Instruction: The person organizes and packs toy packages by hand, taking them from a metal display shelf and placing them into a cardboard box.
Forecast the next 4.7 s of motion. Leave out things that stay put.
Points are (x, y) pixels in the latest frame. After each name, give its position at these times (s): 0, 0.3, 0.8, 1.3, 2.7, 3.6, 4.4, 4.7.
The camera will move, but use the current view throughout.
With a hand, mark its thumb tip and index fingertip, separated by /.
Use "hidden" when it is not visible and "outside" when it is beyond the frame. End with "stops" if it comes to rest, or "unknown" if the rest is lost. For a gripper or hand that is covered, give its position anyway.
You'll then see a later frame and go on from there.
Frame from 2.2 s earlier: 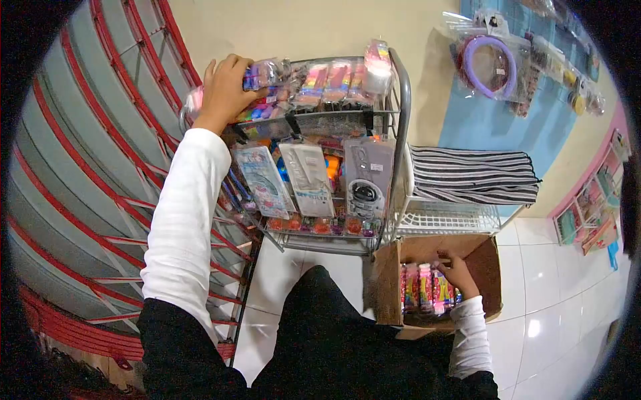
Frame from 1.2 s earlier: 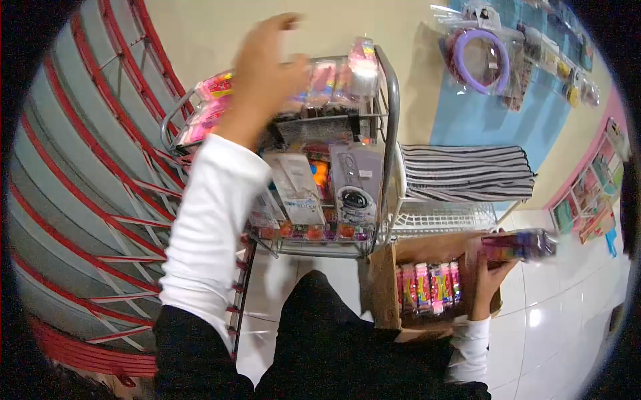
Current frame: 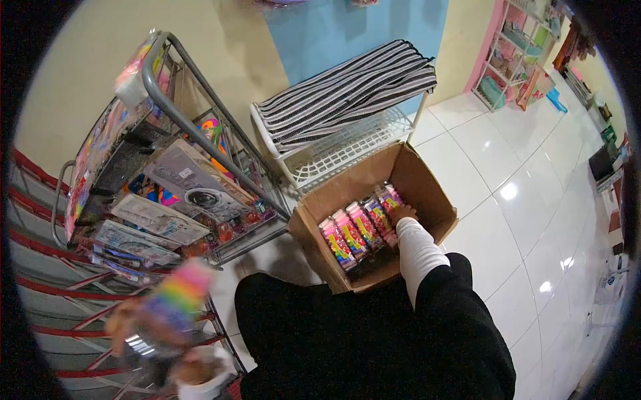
rainbow clay pack: (168, 315) (288, 257) (341, 222) (334, 244) (314, 259) (314, 259) hidden hidden
rainbow clay pack: (137, 70) (137, 70) (137, 70) (137, 70) (137, 70) (101, 72) (370, 224) (353, 241)
left hand: (183, 339)/(126, 309) (287, 260)/(263, 236) (330, 209)/(325, 201) (338, 251)/(332, 228) (334, 245)/(327, 224) (102, 100)/(80, 82) (351, 277)/(341, 243) (341, 273)/(318, 237)
right hand: (390, 210)/(402, 207) (393, 219)/(392, 213) (353, 246)/(363, 206) (398, 208)/(398, 196) (326, 255)/(333, 246) (315, 269)/(324, 249) (370, 229)/(371, 219) (344, 247)/(357, 242)

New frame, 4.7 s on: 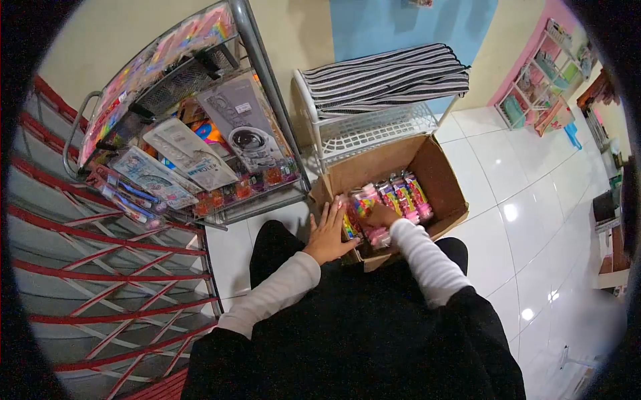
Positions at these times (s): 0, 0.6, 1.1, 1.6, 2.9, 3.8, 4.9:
rainbow clay pack: (369, 217) (351, 217) (352, 212) (352, 212) hidden hidden hidden
rainbow clay pack: hidden hidden (79, 121) (109, 96) (269, 71) (390, 176) (376, 207)
rainbow clay pack: (89, 136) (89, 136) (89, 136) (89, 136) (89, 136) (109, 120) (108, 110)
left hand: (358, 242)/(342, 204) (358, 241)/(343, 205) (207, 185)/(203, 155) (116, 104)/(120, 84) (360, 88)/(309, 34) (120, 120)/(132, 94) (135, 117)/(138, 91)
right hand: (360, 220)/(371, 219) (344, 219)/(348, 213) (329, 211)/(333, 199) (332, 211)/(334, 202) (319, 170)/(399, 104) (383, 200)/(400, 182) (365, 208)/(379, 195)

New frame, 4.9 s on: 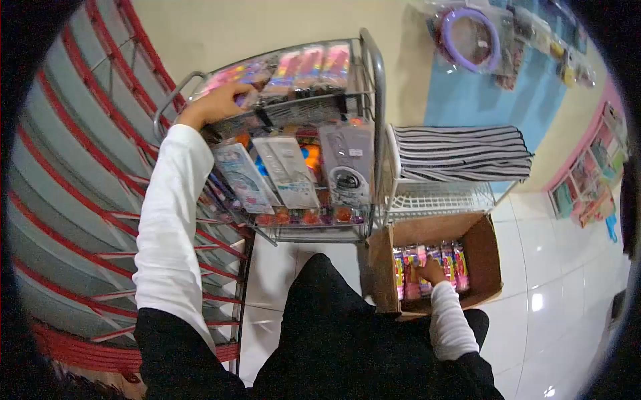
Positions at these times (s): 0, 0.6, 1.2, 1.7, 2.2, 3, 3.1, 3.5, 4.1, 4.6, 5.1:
rainbow clay pack: (228, 100) (338, 34) (472, 228) (435, 271) (431, 270) (434, 274) (434, 274) (434, 274) hidden hidden hidden
rainbow clay pack: (283, 73) (283, 73) (283, 73) (283, 73) (281, 72) (453, 56) (487, 142) (478, 210) (443, 261) (442, 260) (443, 268)
left hand: (248, 117)/(255, 94) (418, 78)/outside (299, 37)/(266, 20) (283, 74)/(277, 71) (266, 68)/(266, 65) (384, 151)/(408, 116) (426, 207)/(457, 180) (337, 93)/(324, 59) (314, 75)/(292, 61) (320, 82)/(307, 66) (318, 73)/(295, 68)
right hand: (413, 266)/(428, 257) (423, 228)/(458, 189) (459, 257)/(482, 238) (427, 273)/(446, 268) (426, 283)/(430, 268) (457, 211)/(463, 160) (464, 212)/(470, 166) (463, 233)/(471, 215) (439, 270)/(449, 262) (434, 264)/(447, 259) (444, 246)/(457, 232)

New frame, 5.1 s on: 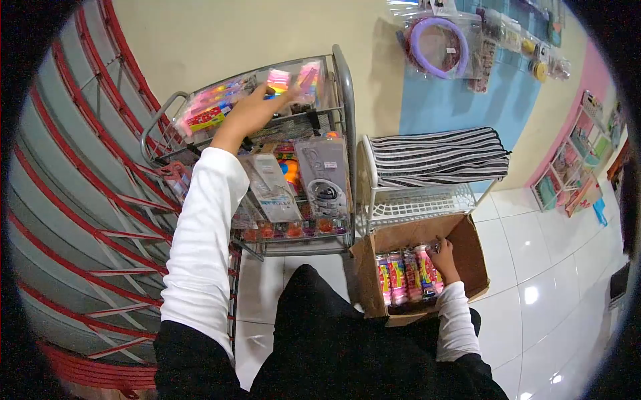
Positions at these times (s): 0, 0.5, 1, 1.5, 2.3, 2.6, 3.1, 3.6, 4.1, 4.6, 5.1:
rainbow clay pack: (275, 86) (288, 48) (481, 220) (437, 263) (445, 268) (445, 268) (445, 268) (445, 268) (445, 268) (445, 268) hidden
rainbow clay pack: (306, 84) (306, 84) (306, 84) (306, 84) hidden hidden hidden (321, 85) (303, 44) (481, 237) (461, 252)
left hand: (292, 93)/(271, 88) (274, 80)/(260, 57) (418, 250)/(415, 231) (385, 290)/(387, 266) (378, 259)/(380, 242) (271, 155)/(266, 132) (291, 100)/(290, 83) (310, 97)/(311, 83) (230, 93)/(226, 60) (429, 289)/(454, 269) (391, 297)/(396, 275)
right hand: (427, 249)/(439, 235) (443, 223)/(451, 201) (467, 231)/(465, 224) (432, 270)/(442, 263) (376, 290)/(381, 279) (380, 294)/(382, 286) (378, 294)/(381, 285) (379, 293)/(381, 284) (380, 290)/(387, 280) (451, 247)/(457, 236) (455, 262)/(453, 252)

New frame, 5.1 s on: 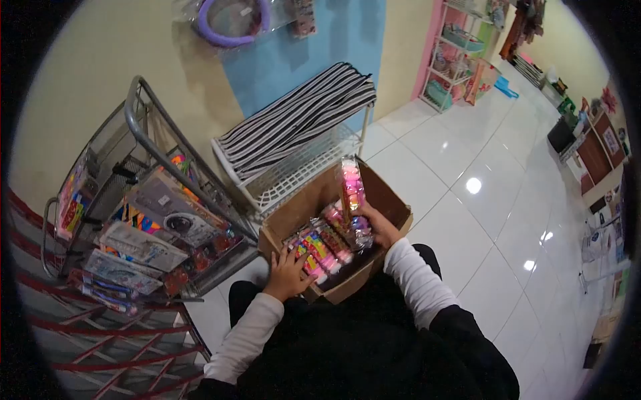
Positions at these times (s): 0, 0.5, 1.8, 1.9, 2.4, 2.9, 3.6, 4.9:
rainbow clay pack: (70, 212) (70, 212) (70, 212) (70, 212) (70, 212) (70, 212) (78, 198) (311, 220)
rainbow clay pack: hidden hidden hidden hidden (58, 201) (58, 201) (65, 191) (281, 231)
left hand: (314, 277)/(306, 254) (314, 274)/(310, 250) (314, 275)/(310, 251) (314, 275)/(310, 251) (300, 273)/(296, 260) (67, 194)/(57, 166) (83, 211)/(66, 172) (289, 249)/(285, 234)
right hand: (354, 212)/(349, 202) (357, 203)/(353, 210) (353, 215)/(362, 201) (353, 215)/(362, 201) (293, 245)/(289, 251) (294, 267)/(282, 253) (293, 265)/(281, 249) (317, 242)/(308, 233)

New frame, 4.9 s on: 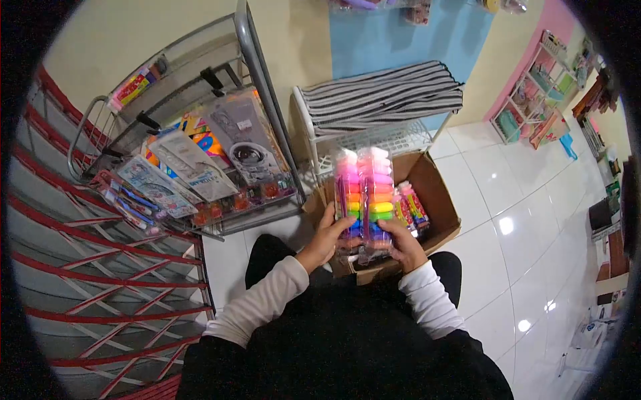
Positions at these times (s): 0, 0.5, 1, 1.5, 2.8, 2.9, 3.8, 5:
rainbow clay pack: (378, 198) (363, 216) (359, 227) (340, 222) stops
rainbow clay pack: (349, 198) (320, 209) (335, 214) (361, 212) (355, 223) stops
rainbow clay pack: (136, 84) (136, 84) (136, 84) (136, 84) (136, 84) (134, 82) outside (378, 218)
left hand: (351, 217)/(349, 202) (328, 228)/(319, 213) (338, 233)/(328, 214) (349, 235)/(341, 215) (114, 76)/(112, 54) (122, 87)/(122, 61) unknown
right hand: (380, 220)/(371, 209) (356, 220)/(367, 204) (350, 221)/(350, 207) (370, 209)/(359, 211) (333, 247)/(333, 212) (333, 244)/(333, 213) (343, 216)/(366, 190) (368, 215)/(378, 199)

